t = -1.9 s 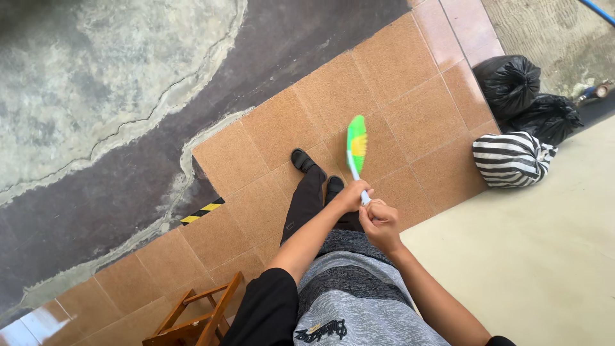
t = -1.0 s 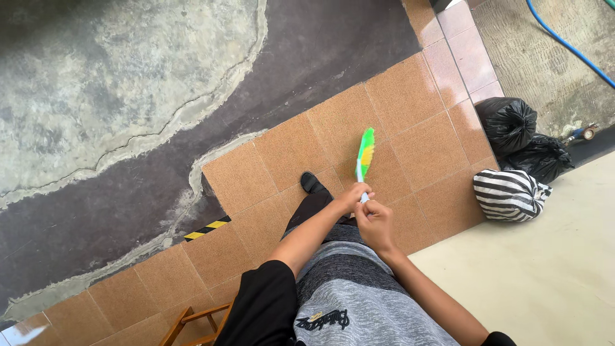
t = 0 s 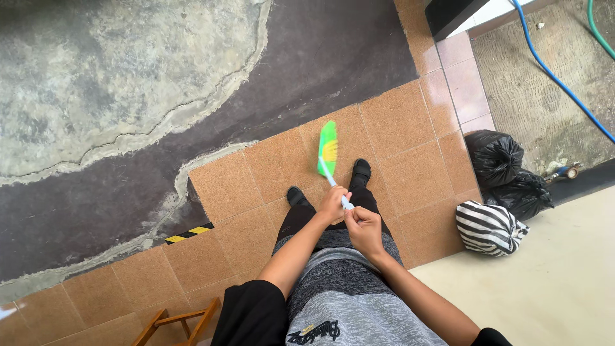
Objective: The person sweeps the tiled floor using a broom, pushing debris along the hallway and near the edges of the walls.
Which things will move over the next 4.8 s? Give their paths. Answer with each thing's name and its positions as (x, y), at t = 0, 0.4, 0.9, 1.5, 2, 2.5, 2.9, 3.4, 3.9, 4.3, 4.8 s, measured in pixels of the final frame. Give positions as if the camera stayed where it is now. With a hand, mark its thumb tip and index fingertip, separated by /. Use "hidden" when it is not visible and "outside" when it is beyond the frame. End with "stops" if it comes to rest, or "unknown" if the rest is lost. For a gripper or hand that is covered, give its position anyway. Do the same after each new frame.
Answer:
green and yellow broom with pale blue handle: (328, 174) (330, 153) (381, 144) (410, 124) (389, 120) (458, 95) (400, 83) (369, 38) (347, 46) (321, 18) (383, 8)
left hand: (350, 195)/(343, 199) (372, 173)/(368, 180) (397, 166)/(391, 171) (437, 152)/(431, 157) (408, 146)/(402, 151) (471, 135)/(463, 139) (418, 114)/(412, 118) (413, 77)/(410, 78) (379, 74)/(374, 80) (373, 49)/(370, 55) (410, 33)/(404, 39)
right hand: (345, 211)/(357, 226) (408, 185)/(418, 203) (400, 178)/(415, 189) (474, 149)/(489, 168) (439, 148)/(453, 162) (516, 128)/(530, 148) (441, 102)/(457, 114) (458, 45)/(474, 61) (392, 45)/(410, 52) (416, 8)/(432, 21) outside/(437, 6)

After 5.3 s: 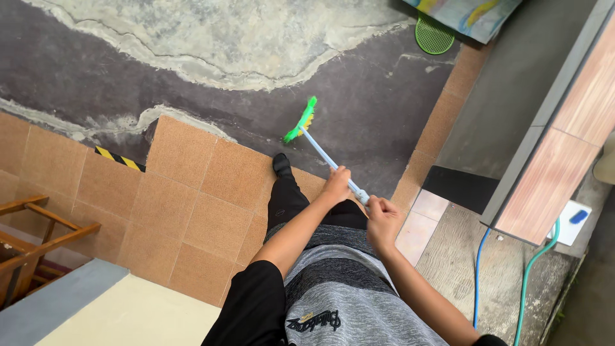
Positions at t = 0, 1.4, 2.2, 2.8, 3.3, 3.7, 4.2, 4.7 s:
green and yellow broom with pale blue handle: (323, 155) (240, 89) (215, 75) (202, 61) (283, 52) (267, 27) (365, 20) outside
left hand: (351, 185)/(348, 180) (270, 135)/(267, 133) (254, 127)/(255, 125) (243, 110)/(244, 106) (300, 102)/(299, 97) (300, 74)/(301, 69) (374, 63)/(361, 67) (351, 49)/(344, 56)
right hand: (372, 198)/(370, 212) (222, 119)/(226, 137) (232, 108)/(233, 129) (236, 97)/(245, 111) (273, 75)/(280, 90) (310, 55)/(322, 67) (352, 37)/(362, 51) (376, 29)/(383, 46)

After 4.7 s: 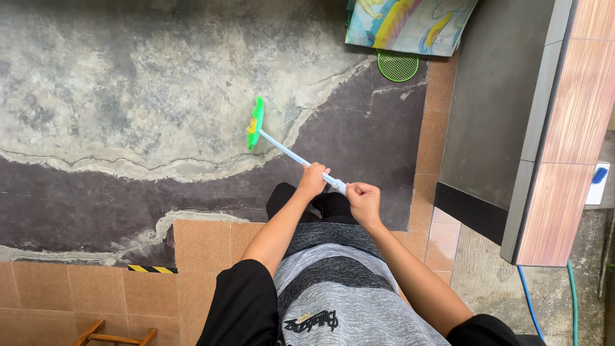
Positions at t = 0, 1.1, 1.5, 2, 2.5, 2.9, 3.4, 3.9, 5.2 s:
green and yellow broom with pale blue handle: (287, 152) (279, 106) (325, 102) (239, 74) (302, 74) (240, 61) outside (252, 1) outside
left hand: (329, 170)/(324, 176) (325, 135)/(320, 143) (347, 133)/(336, 136) (286, 101)/(284, 109) (328, 105)/(318, 111) (284, 89)/(281, 96) (328, 36)/(322, 48) (308, 25)/(305, 35) outside
right hand: (348, 183)/(360, 199) (333, 149)/(346, 166) (313, 138)/(324, 151) (288, 103)/(299, 117) (287, 103)/(297, 115) (275, 93)/(288, 103) (304, 23)/(320, 33) outside outside

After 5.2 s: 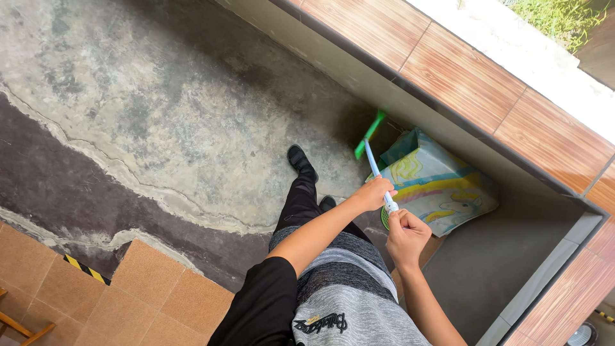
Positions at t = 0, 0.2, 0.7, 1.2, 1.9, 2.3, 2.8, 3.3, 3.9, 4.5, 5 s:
green and yellow broom with pale blue handle: (373, 162) (361, 150) (270, 97) (279, 98) (216, 54) (197, 42) (125, 48) (202, 151) (172, 167) (236, 194) (162, 194)
left hand: (395, 194)/(386, 197) (384, 176)/(376, 178) (321, 131)/(318, 134) (318, 118)/(309, 124) (282, 79)/(279, 85) (243, 57)/(241, 59) (192, 41)/(192, 50) (231, 111)/(237, 114) (196, 126)/(207, 130) (241, 147)/(248, 147) (180, 144)/(191, 146)
right hand: (394, 212)/(404, 233) (372, 181)/(381, 198) (332, 128)/(341, 145) (287, 107)/(297, 118) (257, 51)/(271, 65) (201, 30)/(215, 31) (167, 9)/outside (168, 82)/(152, 57) (185, 135)/(176, 121) (213, 154)/(201, 139) (140, 152)/(120, 137)

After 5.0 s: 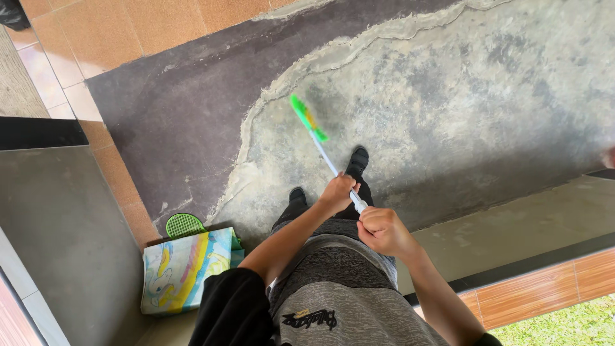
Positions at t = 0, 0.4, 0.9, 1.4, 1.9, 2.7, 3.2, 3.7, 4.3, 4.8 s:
green and yellow broom with pale blue handle: (327, 159) (346, 149) (428, 85) (333, 120) (374, 60) (356, 29) (306, 50) outside outside outside
left hand: (357, 185)/(349, 191) (377, 173)/(375, 177) (446, 127)/(436, 134) (357, 142)/(360, 136) (393, 107)/(398, 102) (372, 81)/(376, 78) (352, 77)/(349, 83) outside/(430, 5) (400, 7)/(399, 12) outside
right hand: (358, 225)/(379, 230) (408, 177)/(429, 184) (467, 144)/(493, 151) (400, 135)/(419, 141) (428, 92)/(453, 99) (369, 52)/(386, 56) (381, 31)/(403, 35) outside outside outside

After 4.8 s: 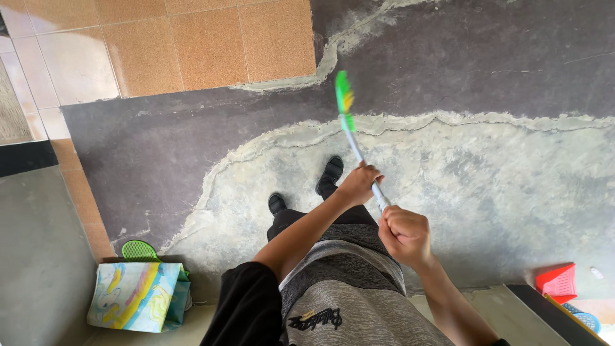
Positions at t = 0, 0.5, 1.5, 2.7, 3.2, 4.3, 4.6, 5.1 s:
green and yellow broom with pale blue handle: (354, 145) (324, 158) (393, 153) (449, 129) (364, 135) (388, 203) (448, 244) (402, 341)
left hand: (382, 179)/(376, 183) (354, 180)/(351, 184) (401, 183)/(392, 185) (422, 177)/(412, 175) (367, 181)/(357, 180) (370, 237)/(364, 234) (399, 258)/(393, 252) (359, 341)/(357, 330)
right hand: (380, 216)/(400, 236) (372, 200)/(381, 216) (411, 215)/(426, 231) (416, 194)/(424, 212) (405, 210)/(416, 230) (407, 279)/(409, 301) (393, 285)/(394, 297) outside

